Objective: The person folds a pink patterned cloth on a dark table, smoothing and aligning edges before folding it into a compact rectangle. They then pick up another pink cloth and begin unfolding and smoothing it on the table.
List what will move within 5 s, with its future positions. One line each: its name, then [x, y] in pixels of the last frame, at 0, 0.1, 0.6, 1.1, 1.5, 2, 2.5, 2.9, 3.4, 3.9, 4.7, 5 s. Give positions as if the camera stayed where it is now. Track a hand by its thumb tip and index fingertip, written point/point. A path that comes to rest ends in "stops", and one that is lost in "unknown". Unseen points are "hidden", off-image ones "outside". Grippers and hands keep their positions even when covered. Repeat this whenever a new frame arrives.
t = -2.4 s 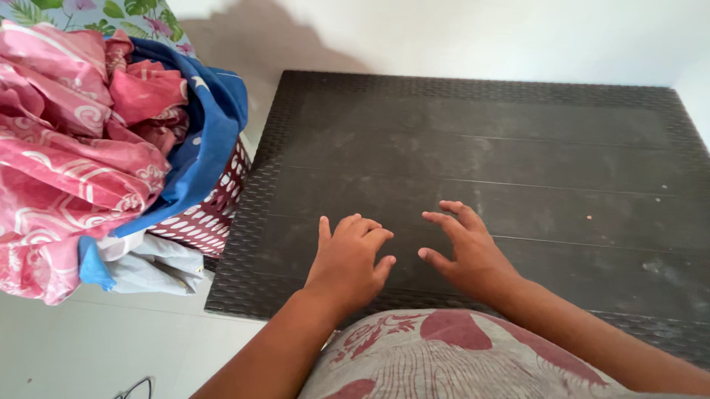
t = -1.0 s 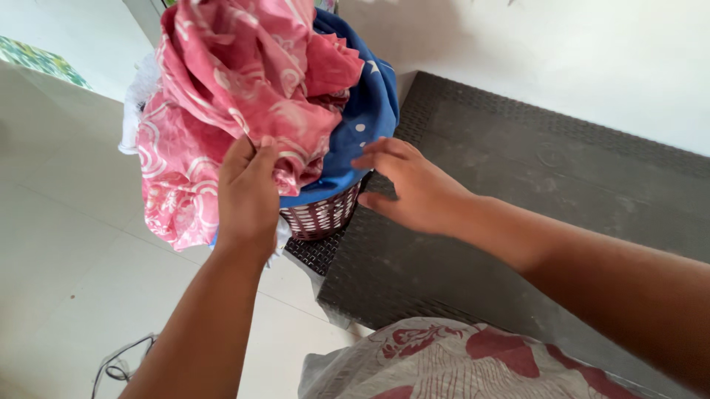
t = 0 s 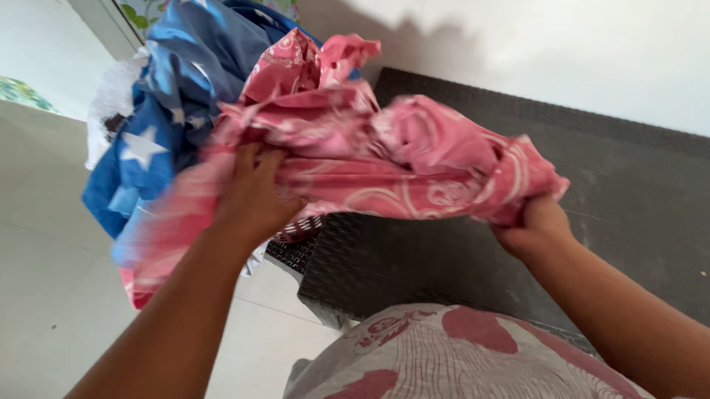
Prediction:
pink patterned cloth: [427, 161] [432, 186] [437, 235] [447, 221] [568, 211] [618, 251] [628, 236] [611, 241] [597, 237] [652, 248] [617, 216] [643, 255]
second pink patterned cloth: [227, 150] [251, 140] [266, 126] stops
left hand: [297, 203]/[281, 152] [300, 190]/[297, 165] [371, 208]/[362, 190] [386, 235]/[357, 194] [424, 178]/[422, 180] [667, 267]/[662, 250] [586, 170]/[580, 169] [512, 177]/[487, 180] [447, 126]/[440, 126] [667, 181]/[653, 186] [476, 119]/[451, 138] [592, 181]/[546, 120]
right hand: [537, 170]/[514, 168] [535, 185]/[523, 185] [549, 224]/[575, 215] [506, 256]/[495, 234] outside [644, 260]/[640, 209] outside outside outside [672, 212]/[668, 201] outside outside

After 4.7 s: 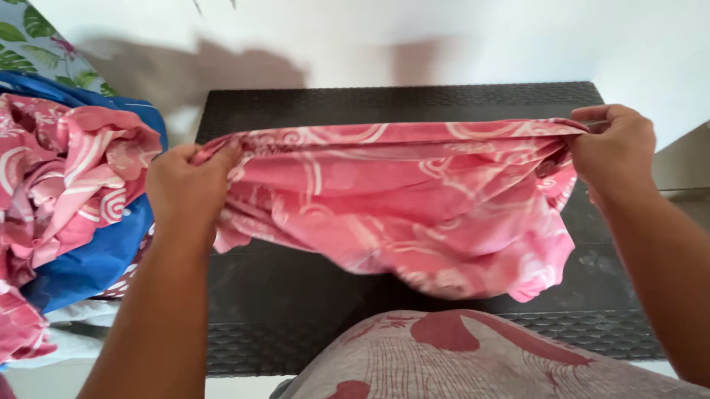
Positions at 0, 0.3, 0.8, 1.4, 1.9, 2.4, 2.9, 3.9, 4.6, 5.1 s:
pink patterned cloth: [405, 199] [427, 232] [450, 242] [434, 214] [407, 200] [429, 241] [416, 243] [429, 237] [419, 234] [424, 238]
left hand: [239, 148]/[227, 172] [365, 177]/[315, 128] [398, 189]/[383, 190] [313, 164]/[314, 164] [220, 123]/[222, 132] [365, 180]/[355, 186] [345, 205]/[326, 189] [405, 207]/[388, 154] [384, 192]/[374, 200] [388, 218]/[388, 172]
right hand: [568, 133]/[578, 123] [501, 154]/[498, 139] [504, 183]/[502, 155] [606, 147]/[573, 169] [590, 164]/[583, 164] [458, 196]/[459, 162] [442, 184]/[438, 184] [491, 186]/[487, 175] [511, 190]/[508, 212] [503, 191]/[507, 209]

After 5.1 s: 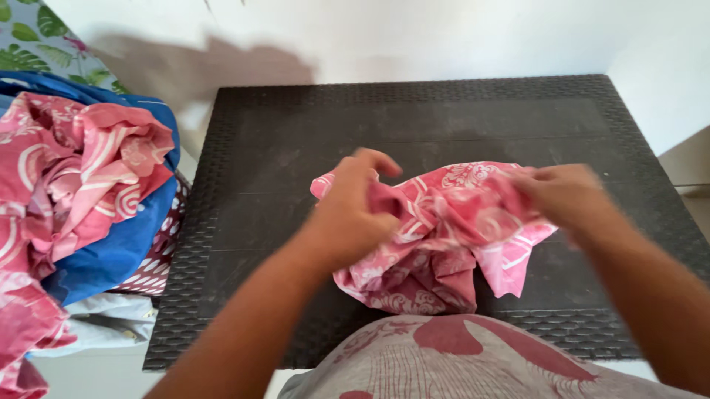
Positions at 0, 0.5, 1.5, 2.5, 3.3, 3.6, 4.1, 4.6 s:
pink patterned cloth: [433, 231] [420, 231] [407, 224] [418, 208] [397, 182] [405, 188] [441, 191] [442, 208]
left hand: [396, 211]/[397, 164] [390, 213]/[406, 190] [312, 145]/[316, 133] [250, 150]/[248, 152] [229, 139]/[221, 126] [248, 146]/[240, 136] [327, 161]/[326, 154] [326, 172]/[315, 163]
right hand: [514, 182]/[517, 201] [449, 149]/[427, 144] [430, 202]/[437, 162] [538, 174]/[557, 157] [459, 87]/[457, 91] [437, 160]/[441, 154] [346, 204]/[339, 190] [406, 192]/[407, 197]

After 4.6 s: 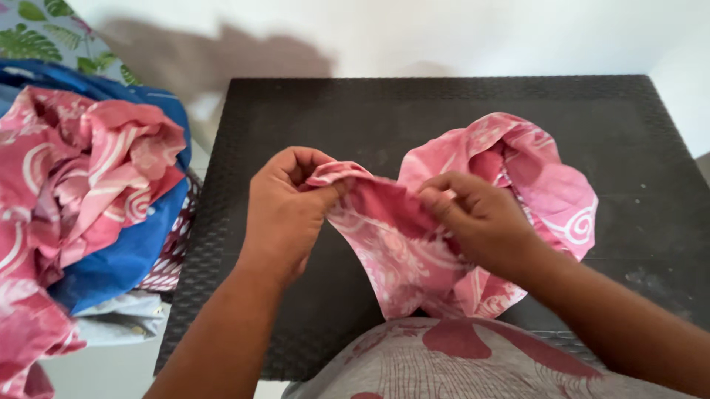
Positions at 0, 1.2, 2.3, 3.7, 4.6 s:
pink patterned cloth: [466, 222] [462, 216] [477, 232] [399, 220] [401, 223]
left hand: [346, 180]/[335, 170] [340, 159]/[335, 155] [408, 205]/[395, 204] [191, 140]/[186, 149] [200, 159]/[194, 165]
right hand: [428, 202]/[427, 206] [453, 179]/[444, 172] [433, 203]/[461, 213] [550, 219]/[548, 219] [604, 184]/[612, 175]

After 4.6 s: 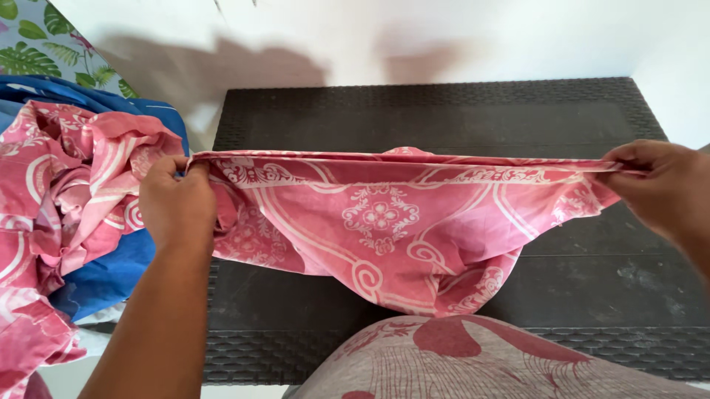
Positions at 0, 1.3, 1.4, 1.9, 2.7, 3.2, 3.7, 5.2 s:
pink patterned cloth: [399, 219] [423, 241] [422, 242] [415, 242] [414, 244] [382, 231] [387, 182] [394, 212]
left hand: [200, 162]/[195, 169] [389, 187]/[383, 172] [395, 195]/[391, 173] [371, 191]/[367, 187] [363, 217]/[374, 210] [196, 213]/[196, 197] [222, 169]/[219, 156] [247, 155]/[245, 143]
right hand: [598, 176]/[606, 166] [400, 194]/[383, 163] [395, 197]/[379, 168] [418, 196]/[389, 174] [403, 225]/[381, 216] [377, 199]/[366, 197] [478, 143]/[484, 118] [491, 211]/[483, 206]

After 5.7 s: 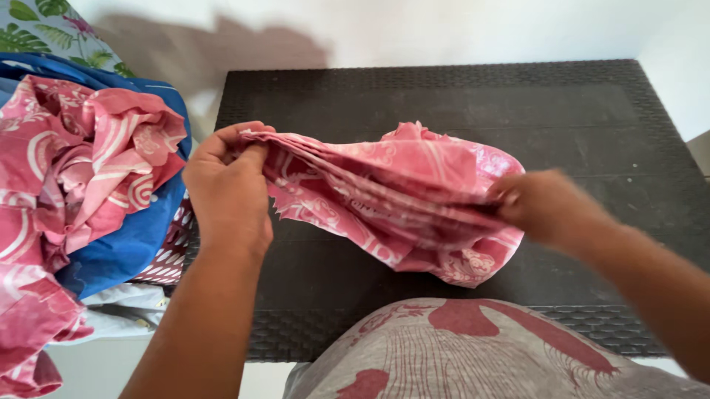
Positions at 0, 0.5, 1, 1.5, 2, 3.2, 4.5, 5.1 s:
pink patterned cloth: [405, 202] [402, 191] [426, 190] [390, 158] [366, 160] [440, 207] [455, 235] [400, 361]
left hand: [260, 140]/[259, 127] [241, 157]/[242, 141] [357, 191]/[362, 197] [231, 76]/[277, 64] [162, 120]/[207, 102] [369, 204]/[373, 190] [424, 209]/[454, 203] [287, 255]/[325, 240]
right hand: [491, 213]/[487, 197] [542, 119]/[519, 117] [505, 69]/[500, 55] [402, 250]/[425, 153] [520, 178]/[520, 175] [396, 159]/[404, 164] [470, 220]/[453, 193] [483, 286]/[464, 255]

